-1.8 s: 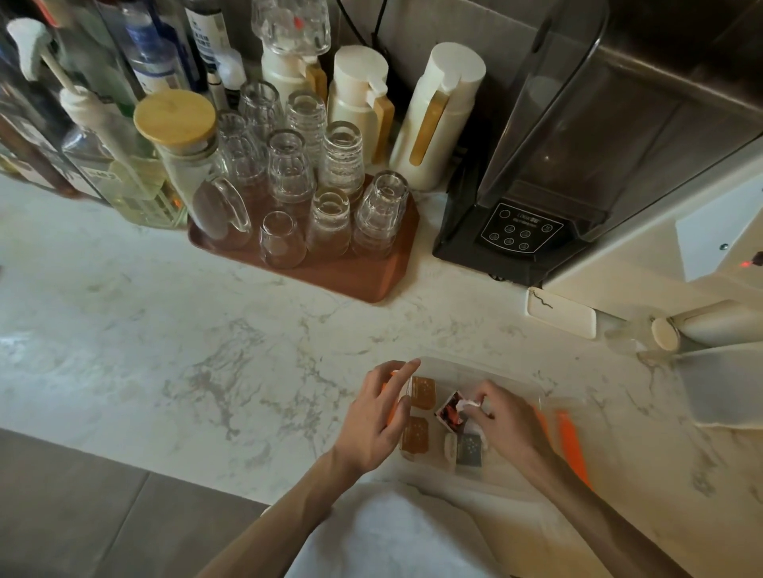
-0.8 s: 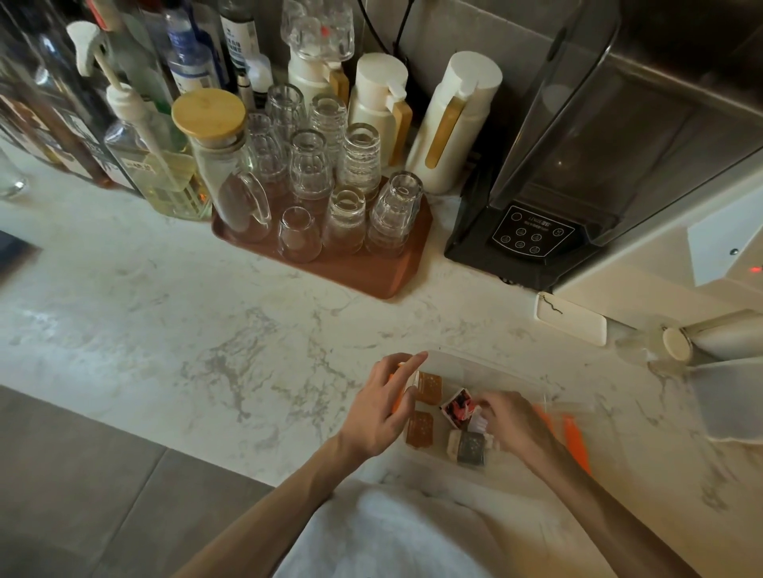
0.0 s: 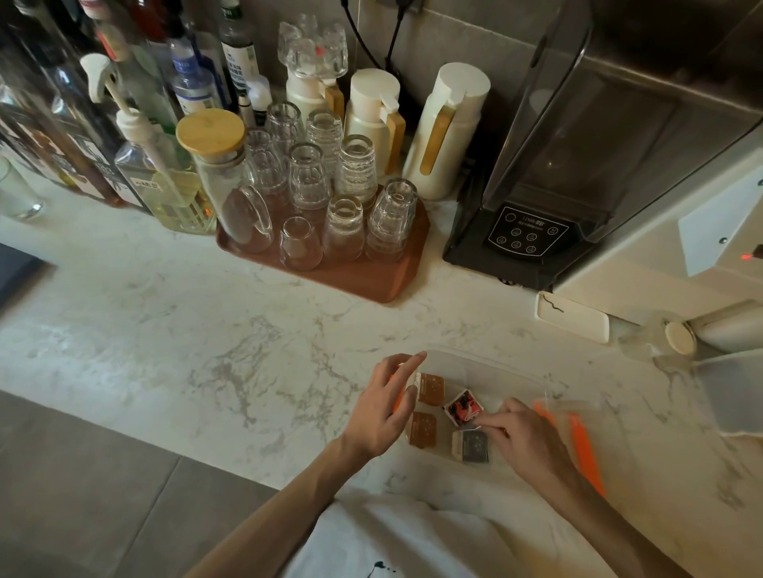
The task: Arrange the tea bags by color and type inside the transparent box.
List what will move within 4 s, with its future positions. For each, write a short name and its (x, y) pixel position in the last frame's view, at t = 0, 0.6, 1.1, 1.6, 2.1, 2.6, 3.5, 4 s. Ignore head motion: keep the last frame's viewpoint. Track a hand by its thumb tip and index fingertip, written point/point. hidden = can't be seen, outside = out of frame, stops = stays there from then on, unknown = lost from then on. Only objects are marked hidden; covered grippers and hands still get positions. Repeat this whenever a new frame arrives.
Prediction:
red and black tea bag: (464, 409) (465, 409) (462, 409) (462, 413) (466, 407) (476, 410) (486, 406) (491, 408)
right hand: (484, 426)/(471, 417) (484, 422)/(480, 405) (474, 426)/(459, 416) (473, 409)/(448, 391) (474, 405)/(463, 389) (461, 422)/(464, 416) (492, 435)/(474, 410) (491, 439)/(450, 428)

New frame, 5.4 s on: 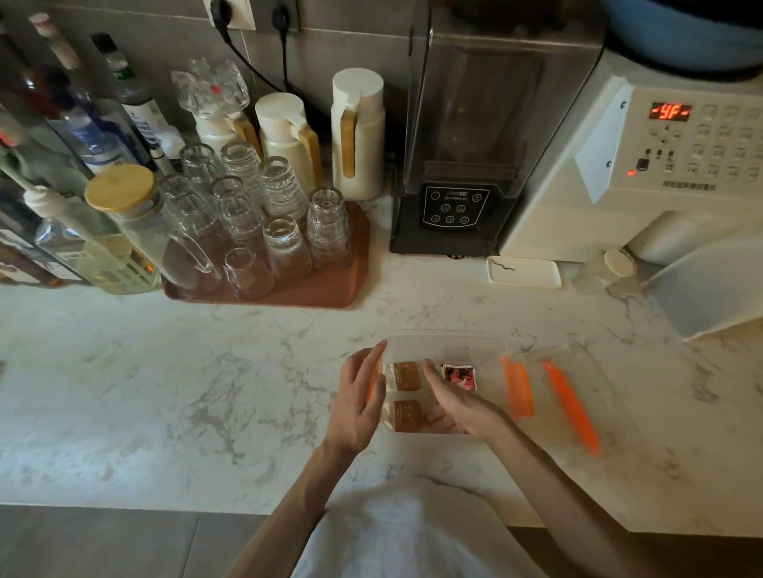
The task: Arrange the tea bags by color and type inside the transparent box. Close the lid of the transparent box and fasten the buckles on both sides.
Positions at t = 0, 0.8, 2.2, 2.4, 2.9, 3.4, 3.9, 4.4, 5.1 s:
clear lid with orange handle: (571, 406) (571, 406) (571, 406) (575, 411) (601, 372) (477, 335) (442, 377) (443, 375) (448, 383)
left hand: (380, 372)/(383, 342) (382, 373)/(385, 341) (571, 332)/(567, 317) (567, 356)/(552, 341) (583, 323)/(586, 307) (423, 327)/(404, 312) (381, 379)/(368, 349) (382, 377)/(369, 345) (385, 383)/(372, 353)
right hand: (422, 355)/(425, 398) (436, 348)/(430, 369) (660, 466)/(642, 465) (660, 477)/(632, 476) (668, 448)/(659, 432) (556, 336)/(556, 315) (514, 390)/(516, 353) (512, 384)/(517, 346) (517, 393)/(520, 355)

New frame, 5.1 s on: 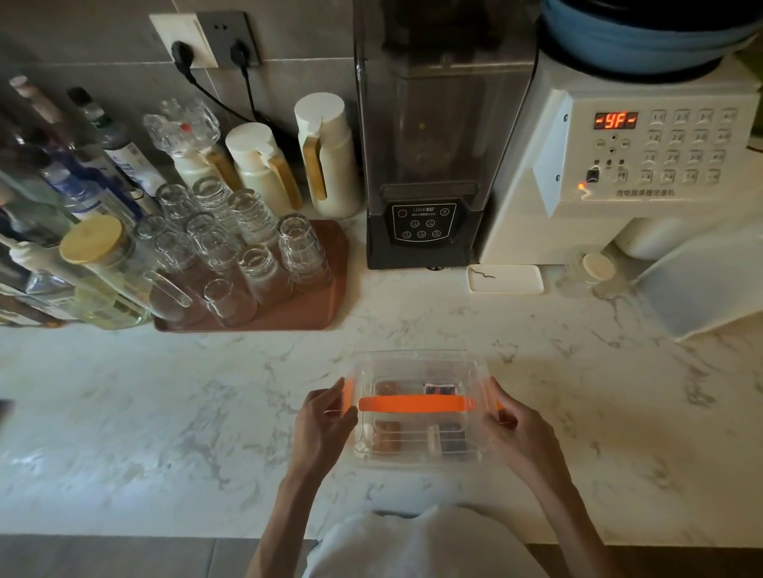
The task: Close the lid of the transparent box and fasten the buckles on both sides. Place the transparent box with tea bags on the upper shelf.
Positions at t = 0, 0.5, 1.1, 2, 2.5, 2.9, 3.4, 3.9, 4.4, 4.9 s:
transparent box with orange buckles: (420, 421) (420, 421) (420, 421) (420, 421) (420, 421) (412, 401) (399, 139) hidden outside outside
clear lid with orange handle: (416, 404) (415, 408) (415, 405) (416, 405) (414, 405) (410, 385) outside hidden outside outside
red and black tea bag: (440, 391) (440, 391) (440, 391) (440, 391) (440, 391) (438, 395) (443, 133) outside outside outside
dark gray tea bag: (452, 439) (452, 439) (452, 439) (452, 439) (452, 439) (448, 424) (460, 177) hidden outside outside
left hand: (352, 409)/(341, 378) (354, 410)/(354, 413) (357, 398)/(359, 397) (356, 400)/(354, 374) (355, 406)/(336, 373) (372, 451)/(352, 384) (280, 91)/outside unknown
right hand: (483, 412)/(488, 373) (484, 420)/(488, 377) (480, 415)/(492, 378) (478, 418)/(476, 408) (476, 424)/(494, 388) (455, 450)/(475, 389) (537, 67)/outside unknown

